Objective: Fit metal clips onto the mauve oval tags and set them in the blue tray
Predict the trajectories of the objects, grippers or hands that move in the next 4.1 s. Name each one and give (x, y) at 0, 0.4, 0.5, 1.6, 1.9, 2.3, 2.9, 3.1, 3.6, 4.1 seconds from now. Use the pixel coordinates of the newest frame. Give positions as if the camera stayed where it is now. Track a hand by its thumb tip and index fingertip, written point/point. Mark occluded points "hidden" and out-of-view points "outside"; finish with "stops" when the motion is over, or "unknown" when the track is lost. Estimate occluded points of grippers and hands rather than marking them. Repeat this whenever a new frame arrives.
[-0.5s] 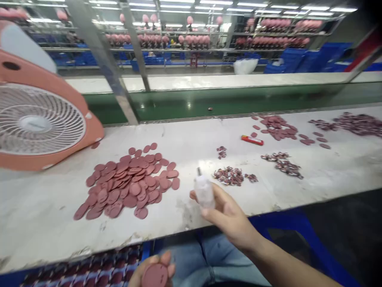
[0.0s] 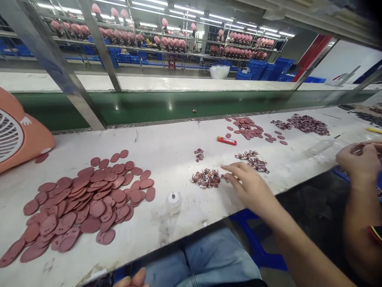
small metal clip: hidden (226, 189) (214, 219) outside outside outside outside outside outside outside
right hand: (223, 175)/(219, 170) (229, 190)/(227, 185) (219, 216)/(217, 212) outside outside outside outside outside outside outside

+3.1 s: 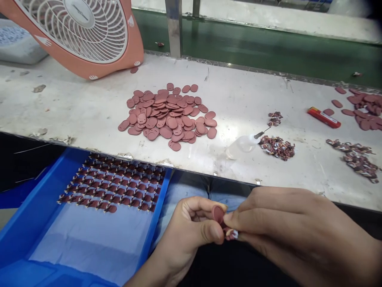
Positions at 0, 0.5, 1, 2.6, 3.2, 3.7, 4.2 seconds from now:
mauve oval tag: (218, 216) (202, 207) (188, 209) (109, 214) hidden hidden (113, 206)
small metal clip: (231, 234) (211, 210) (195, 216) (102, 212) hidden hidden (104, 206)
mauve oval tag: hidden hidden hidden hidden (180, 159) (166, 164) (192, 184)
small metal clip: (160, 45) (160, 45) (160, 45) (160, 45) (160, 45) (232, 55) (273, 99)
left hand: (229, 230)/(225, 220) (201, 206)/(206, 208) (177, 204)/(206, 194) (117, 209)/(113, 211) (181, 173)/(185, 164) (160, 164)/(162, 165) (200, 184)/(199, 188)
right hand: (240, 229)/(226, 240) (225, 219)/(211, 204) (210, 213)/(198, 212) (229, 183)/(226, 182) (259, 68)/(261, 67) (226, 59)/(230, 55) (295, 85)/(288, 92)

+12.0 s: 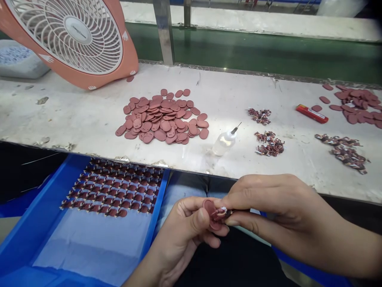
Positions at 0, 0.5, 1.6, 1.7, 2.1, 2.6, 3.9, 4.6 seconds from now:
mauve oval tag: (211, 213) (208, 212) (198, 220) (196, 216) (188, 208) (178, 208) (123, 222) (120, 216)
small metal clip: (221, 213) (218, 215) (214, 248) (210, 240) (194, 213) (183, 213) (116, 224) (114, 217)
left hand: (208, 208)/(222, 214) (209, 205)/(221, 219) (208, 235)/(212, 214) (205, 228)/(213, 214) (191, 204)/(205, 208) (174, 202)/(202, 197) (123, 223)/(124, 225) (127, 216)/(125, 217)
right hand: (229, 217)/(209, 216) (230, 219)/(207, 215) (221, 236)/(213, 252) unknown

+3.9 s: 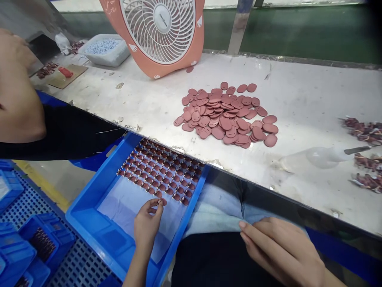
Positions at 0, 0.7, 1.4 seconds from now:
left hand: (162, 202)/(161, 203) (165, 196)/(161, 197) (240, 177)/(230, 149)
right hand: (250, 230)/(242, 229) (264, 220)/(256, 218) (300, 165)/(304, 165)

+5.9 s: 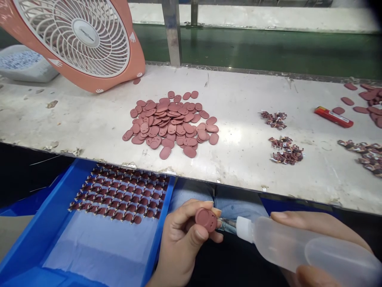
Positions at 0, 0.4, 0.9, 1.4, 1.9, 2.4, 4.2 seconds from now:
clear glue bottle with needle tip: hidden (265, 160) (243, 149) stops
mauve oval tag: (206, 220) (210, 217) (215, 214) (220, 211) (236, 231) (234, 231) (227, 240)
small metal clip: hidden hidden hidden (304, 148) (253, 228) (247, 233) hidden

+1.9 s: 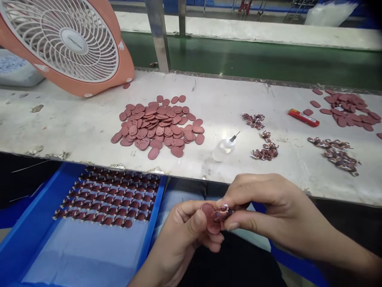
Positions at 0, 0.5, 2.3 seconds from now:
mauve oval tag: (211, 218) (210, 218) (201, 226)
left hand: (206, 209)/(217, 226) (207, 208)/(220, 223) (203, 231)/(212, 220)
right hand: (221, 222)/(216, 214) (221, 227)/(217, 226) unknown

